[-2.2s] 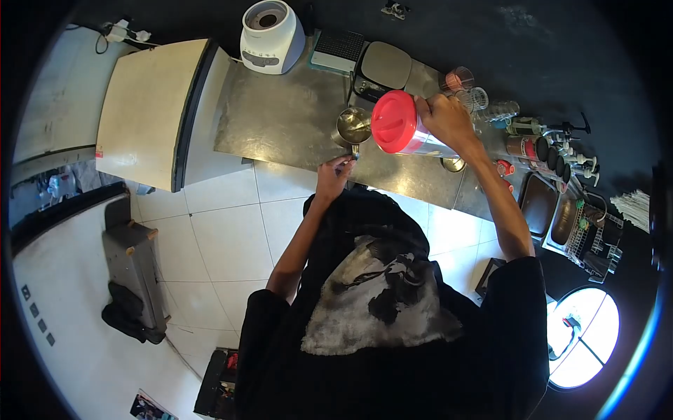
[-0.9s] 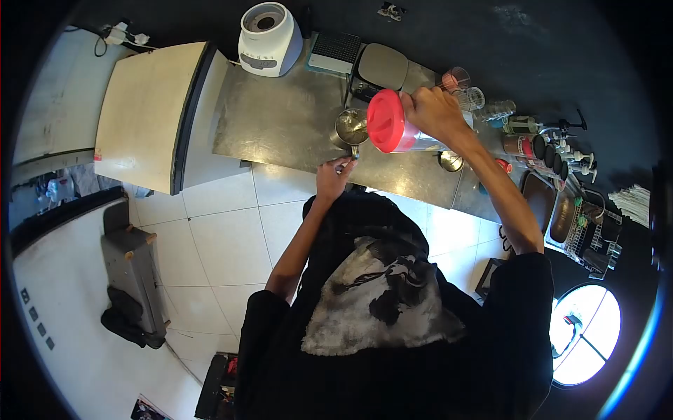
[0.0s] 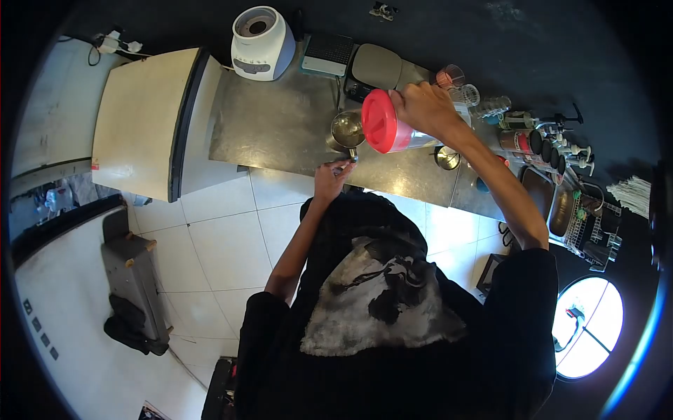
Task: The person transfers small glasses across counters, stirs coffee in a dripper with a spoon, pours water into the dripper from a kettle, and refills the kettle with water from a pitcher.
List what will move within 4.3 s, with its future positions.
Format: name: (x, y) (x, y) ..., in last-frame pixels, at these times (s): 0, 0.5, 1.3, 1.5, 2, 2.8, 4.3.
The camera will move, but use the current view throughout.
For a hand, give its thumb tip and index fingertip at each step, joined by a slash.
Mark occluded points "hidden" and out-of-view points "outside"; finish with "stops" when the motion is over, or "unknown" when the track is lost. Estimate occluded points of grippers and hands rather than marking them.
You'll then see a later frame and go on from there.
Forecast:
right hand: (394, 93)/(409, 106) (392, 90)/(409, 102) (390, 88)/(409, 99) (390, 88)/(408, 98) (387, 87)/(405, 96) (383, 86)/(400, 92) (389, 94)/(404, 101)

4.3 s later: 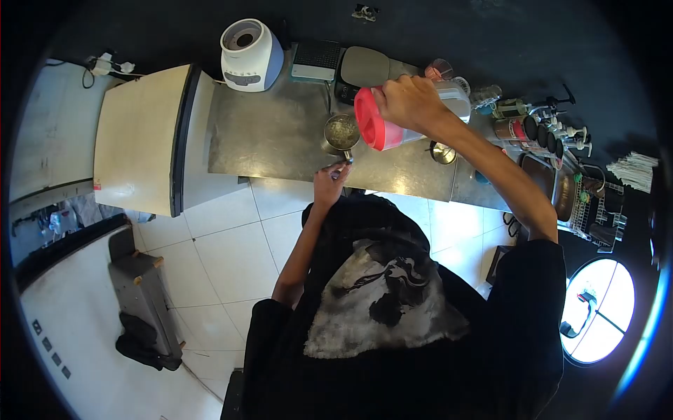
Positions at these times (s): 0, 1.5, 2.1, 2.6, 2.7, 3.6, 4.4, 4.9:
clear plastic pitcher with red lid: (400, 120) (422, 130) (417, 125) stops
round kettle lid with thermometer: (443, 152) (443, 152) (443, 152) (436, 150) (441, 150) (378, 178) (340, 120) (345, 125)
left hand: (349, 168)/(342, 164) (346, 168)/(342, 164) (349, 166)/(341, 161) (347, 172)/(330, 168) (350, 173)/(333, 170) (358, 167)/(377, 165) (346, 143)/(336, 96) (346, 149)/(349, 106)
right hand: (375, 93)/(391, 99) (453, 134)/(444, 150) (474, 142)/(468, 144) (436, 143)/(438, 153) (440, 145)/(440, 153) (380, 177)/(378, 166) (351, 123)/(356, 124) (359, 136)/(363, 140)

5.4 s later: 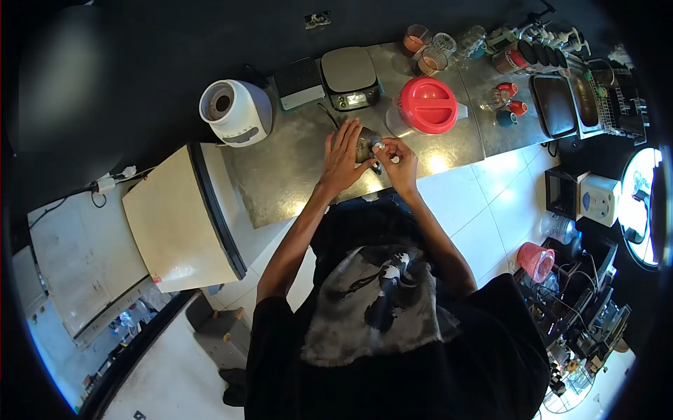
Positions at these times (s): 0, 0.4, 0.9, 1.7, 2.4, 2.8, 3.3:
clear plastic pitcher with red lid: (424, 107) (424, 107) (424, 107) (424, 107) (424, 107) (372, 97) (340, 71)
black gooseneck kettle: (364, 147) (364, 147) (364, 146) (410, 186) (523, 245) (527, 245) (509, 217)
round kettle lid with thermometer: (366, 143) (362, 141) (367, 143) (404, 184) (512, 240) (521, 248) (509, 231)
left hand: (374, 160)/(360, 124) (352, 122)/(342, 103) (361, 124)/(357, 108) (391, 178)/(383, 156) (511, 236)/(517, 207) (388, 118)/(347, 100) (349, 93)/(323, 69)
right hand: (377, 147)/(382, 143) (393, 148)/(385, 149) (382, 149)/(372, 168) (442, 185)/(430, 199) (533, 254)/(518, 262) (539, 268)/(524, 273) (526, 255)/(511, 253)

